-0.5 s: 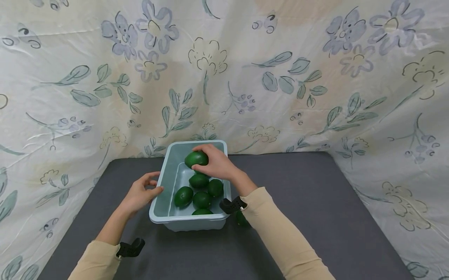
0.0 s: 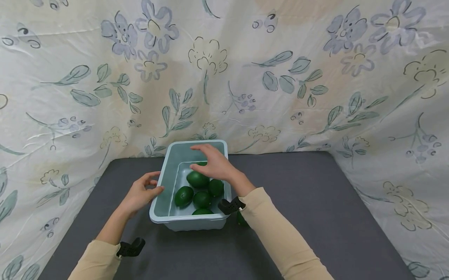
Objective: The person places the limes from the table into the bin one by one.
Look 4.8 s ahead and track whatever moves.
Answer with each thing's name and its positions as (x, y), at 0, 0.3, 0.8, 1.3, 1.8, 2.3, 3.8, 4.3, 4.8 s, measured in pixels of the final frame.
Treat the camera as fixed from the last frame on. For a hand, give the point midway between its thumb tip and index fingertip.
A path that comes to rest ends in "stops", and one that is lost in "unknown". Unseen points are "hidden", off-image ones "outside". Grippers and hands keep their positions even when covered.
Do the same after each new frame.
green lime: (241, 219) (241, 219) (241, 219) (241, 219) (241, 219) (241, 219) (248, 215) (250, 209) (251, 194)
right hand: (192, 158) (194, 155) (209, 155) (225, 165) (238, 181) (244, 198) (245, 214) (247, 206) (248, 193)

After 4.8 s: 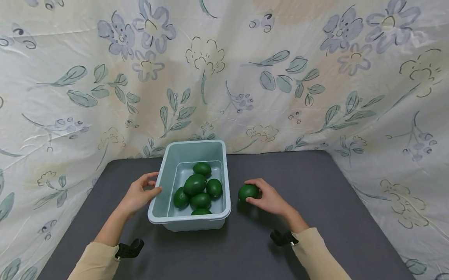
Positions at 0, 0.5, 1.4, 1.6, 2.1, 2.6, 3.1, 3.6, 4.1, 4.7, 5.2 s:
green lime: (249, 194) (251, 182) (243, 165) (240, 163) (228, 163) (217, 165) (207, 167) (199, 167) (196, 166) (215, 205) (215, 205)
right hand: (247, 192) (250, 181) (242, 164) (239, 161) (226, 161) (215, 164) (206, 167) (197, 166) (193, 165) (196, 162) (212, 160)

